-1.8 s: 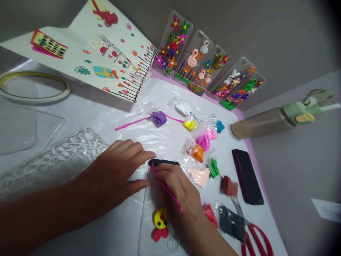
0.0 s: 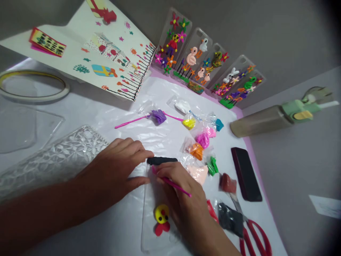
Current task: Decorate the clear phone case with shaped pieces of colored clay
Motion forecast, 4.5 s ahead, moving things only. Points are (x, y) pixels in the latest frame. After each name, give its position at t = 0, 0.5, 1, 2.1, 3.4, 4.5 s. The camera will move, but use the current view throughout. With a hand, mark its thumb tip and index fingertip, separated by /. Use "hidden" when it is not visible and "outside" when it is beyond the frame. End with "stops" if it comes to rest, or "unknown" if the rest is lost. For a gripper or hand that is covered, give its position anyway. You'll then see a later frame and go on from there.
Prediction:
right hand: (167, 187)/(154, 182) (168, 186)/(154, 175) (167, 179)/(152, 175) (168, 188)/(155, 184) (169, 179)/(155, 176) (171, 183)/(160, 176)

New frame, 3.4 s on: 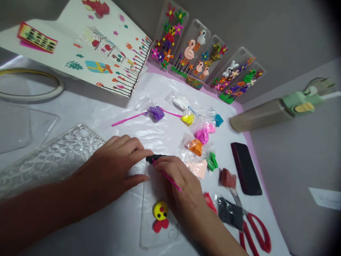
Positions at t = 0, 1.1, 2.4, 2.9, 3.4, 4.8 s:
pink sculpting tool: (166, 175) (174, 176) (167, 182) (175, 177) (173, 176) (181, 175)
left hand: (147, 172)/(153, 157) (145, 173)/(154, 157) (146, 175)/(152, 157) (146, 174)/(152, 155) (146, 174)/(153, 158) (148, 172)/(152, 178)
right hand: (168, 175)/(153, 172) (169, 179)/(158, 173) (169, 179)/(154, 179) (171, 176)/(159, 172) (170, 175)/(158, 172) (171, 172)/(164, 173)

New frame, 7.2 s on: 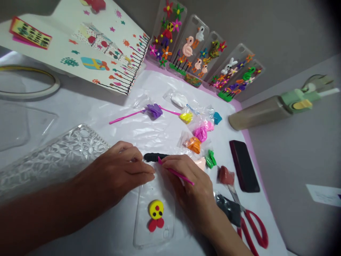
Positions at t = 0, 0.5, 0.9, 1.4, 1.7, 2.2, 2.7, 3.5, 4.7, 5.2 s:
pink sculpting tool: (175, 173) (173, 173) (169, 173) (170, 177) (180, 174) (174, 173) (169, 173) (183, 174) (171, 173) (184, 172)
right hand: (172, 172)/(161, 169) (171, 170)/(159, 168) (171, 171)/(157, 169) (172, 176)/(158, 175) (175, 175)/(164, 171) (172, 171)/(161, 170) (171, 171)/(158, 171) (179, 175)/(168, 171) (175, 173)/(161, 175) (181, 173)/(170, 171)

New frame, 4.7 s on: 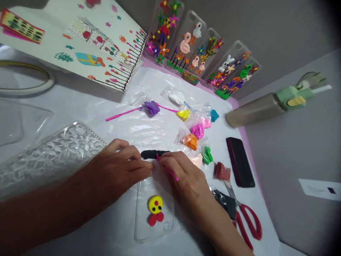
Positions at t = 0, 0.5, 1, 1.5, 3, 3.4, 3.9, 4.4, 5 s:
pink sculpting tool: (167, 169) (181, 168) (175, 168) (170, 168) (169, 170) (168, 170) (178, 168) (167, 170) (198, 171)
left hand: (147, 170)/(152, 174) (147, 173)/(152, 178) (145, 172)/(148, 180) (143, 171)/(150, 178) (147, 174)/(151, 176) (146, 172)/(153, 172) (144, 170)/(154, 173) (145, 171)/(150, 176) (144, 173)/(148, 178)
right hand: (171, 169)/(158, 171) (177, 169)/(166, 166) (172, 167)/(162, 165) (173, 166)/(159, 167) (171, 168)/(159, 169) (174, 171)/(160, 174) (179, 170)/(165, 167) (174, 170)/(159, 172) (181, 171)/(177, 176)

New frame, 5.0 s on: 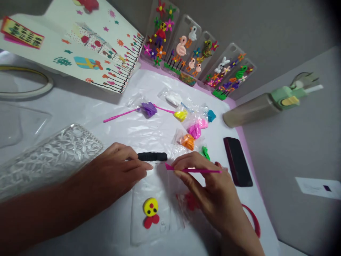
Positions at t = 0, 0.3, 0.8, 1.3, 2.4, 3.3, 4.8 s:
pink sculpting tool: (193, 170) (182, 172) (171, 173) (163, 175) (172, 171) (168, 179) (169, 183)
left hand: (141, 174)/(146, 178) (138, 175)/(153, 180) (143, 182)/(155, 180) (143, 179)/(150, 181) (144, 180)/(157, 175) stops
right hand: (177, 171)/(172, 176) (172, 169)/(166, 170) (172, 171)/(159, 171) (165, 172)/(153, 175) (172, 170)/(160, 171) (174, 178)/(160, 182) (177, 181)/(161, 187)

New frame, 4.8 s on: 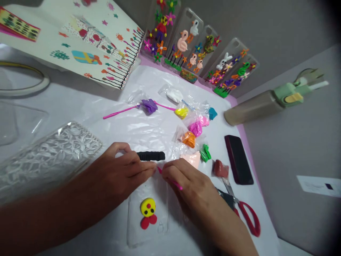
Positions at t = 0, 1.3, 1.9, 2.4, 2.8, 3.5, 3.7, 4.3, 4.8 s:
pink sculpting tool: (170, 180) (163, 172) (180, 169) (176, 168) (167, 170) (175, 175) (181, 171) (168, 170) (165, 174)
right hand: (178, 177)/(162, 183) (171, 170)/(158, 173) (177, 169)/(166, 169) (180, 170)/(162, 168) (178, 169)/(160, 170) (183, 176)/(165, 179) (186, 171)/(168, 170) (174, 169)/(161, 171) (173, 174)/(160, 175)

